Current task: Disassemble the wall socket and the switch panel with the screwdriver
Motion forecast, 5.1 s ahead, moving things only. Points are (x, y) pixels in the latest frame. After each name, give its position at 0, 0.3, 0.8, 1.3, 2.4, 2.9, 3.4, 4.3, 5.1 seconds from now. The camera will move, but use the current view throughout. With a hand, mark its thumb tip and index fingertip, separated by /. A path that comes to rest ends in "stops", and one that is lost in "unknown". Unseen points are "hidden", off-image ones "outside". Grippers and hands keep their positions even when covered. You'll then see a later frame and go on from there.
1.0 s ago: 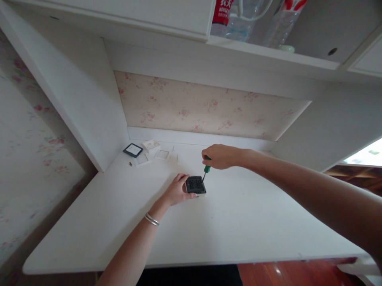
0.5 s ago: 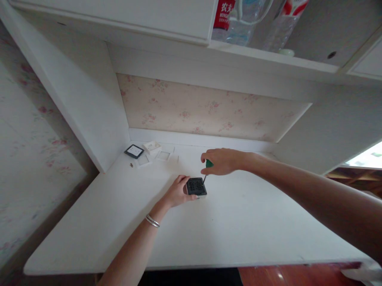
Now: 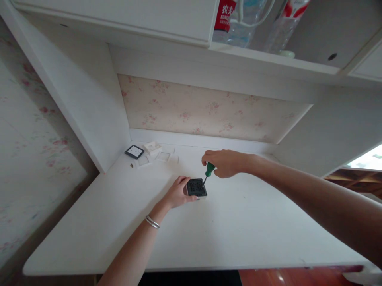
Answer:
green-handled screwdriver: (208, 172) (208, 172) (208, 172) (205, 166) (198, 173) (198, 173) (200, 172) (193, 175) (195, 173)
right hand: (211, 170)/(205, 166) (211, 171)/(204, 168) (208, 169)/(206, 165) (219, 162)/(209, 163) (201, 169)/(204, 167) (198, 166)/(205, 166) (201, 166)/(207, 167) (191, 168)/(194, 167) (191, 165)/(192, 164)

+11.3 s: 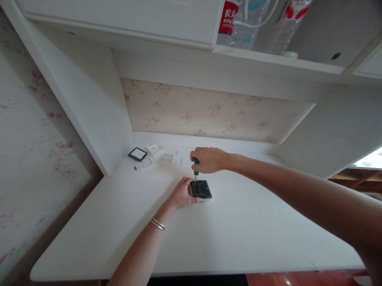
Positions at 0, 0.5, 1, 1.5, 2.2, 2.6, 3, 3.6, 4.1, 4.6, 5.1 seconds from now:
green-handled screwdriver: (196, 172) (199, 173) (201, 172) (202, 171) (205, 171) (213, 158) (240, 162) (234, 180) (228, 181) (225, 163) (225, 163)
left hand: (201, 201)/(196, 182) (201, 201)/(196, 182) (201, 201)/(197, 181) (202, 201)/(197, 182) (202, 202)/(196, 182) (202, 201)/(196, 183) (199, 195)/(193, 176) (202, 194)/(194, 174) (203, 195)/(194, 175) stops
right hand: (196, 166)/(193, 162) (197, 167)/(193, 164) (197, 167)/(195, 163) (199, 168)/(191, 160) (201, 169)/(194, 167) (215, 156)/(208, 155) (238, 164)/(238, 160) (226, 192)/(224, 188) (220, 184)/(217, 185) (216, 181)/(212, 181) (213, 184)/(208, 184)

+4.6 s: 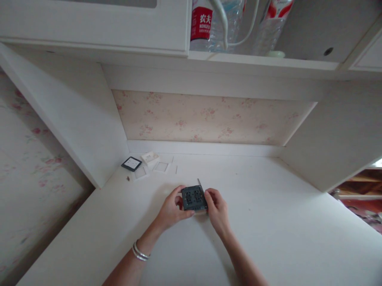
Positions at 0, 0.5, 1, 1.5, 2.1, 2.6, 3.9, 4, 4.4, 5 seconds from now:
left hand: (194, 213)/(185, 188) (194, 213)/(186, 188) (194, 210)/(185, 185) (189, 199)/(190, 192) (189, 199)/(191, 194) (189, 199)/(189, 194) (187, 199)/(189, 193) (188, 199)/(189, 193) (188, 198)/(189, 198) (187, 197)/(189, 199)

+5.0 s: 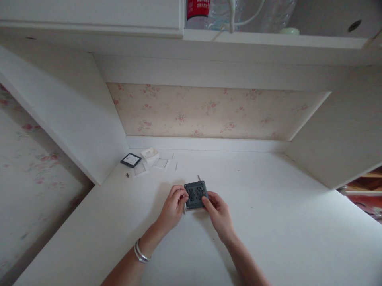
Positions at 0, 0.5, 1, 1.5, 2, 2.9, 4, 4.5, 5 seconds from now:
dark square switch panel: (196, 195) (196, 195) (197, 195) (196, 196) (192, 195) (189, 196) (190, 198) stops
small metal screw: (188, 195) (187, 194) (176, 189) (166, 185) (158, 181) stops
left hand: (186, 196)/(188, 197) (184, 196)/(187, 196) (162, 183)/(165, 182) (157, 186)/(162, 184) (189, 195)/(195, 198) (187, 193)/(193, 190) (189, 195)/(193, 191) (190, 197)/(192, 191) (190, 201)/(192, 191)
right hand: (204, 198)/(202, 194) (204, 198)/(203, 194) (208, 197)/(204, 192) (208, 198)/(203, 194) (205, 201)/(199, 194) (200, 202)/(199, 195) (199, 204)/(198, 198) stops

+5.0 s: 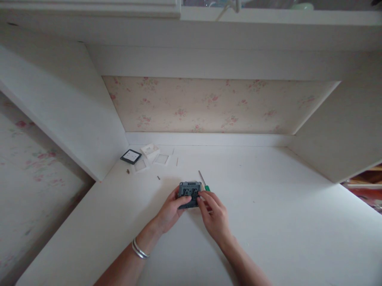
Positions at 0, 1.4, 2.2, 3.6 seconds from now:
dark square switch panel: (189, 195) (169, 182) (149, 172) (170, 179)
white plastic mounting box: (194, 203) (194, 203) (194, 203) (192, 189)
small metal screw: (199, 195) (174, 181) hidden hidden
left hand: (191, 197)/(192, 187) (172, 181)/(174, 179) (141, 172)/(150, 175) (167, 178)/(167, 179)
right hand: (201, 201)/(197, 195) (177, 184)/(173, 182) (163, 176)/(164, 176) (201, 196)/(205, 201)

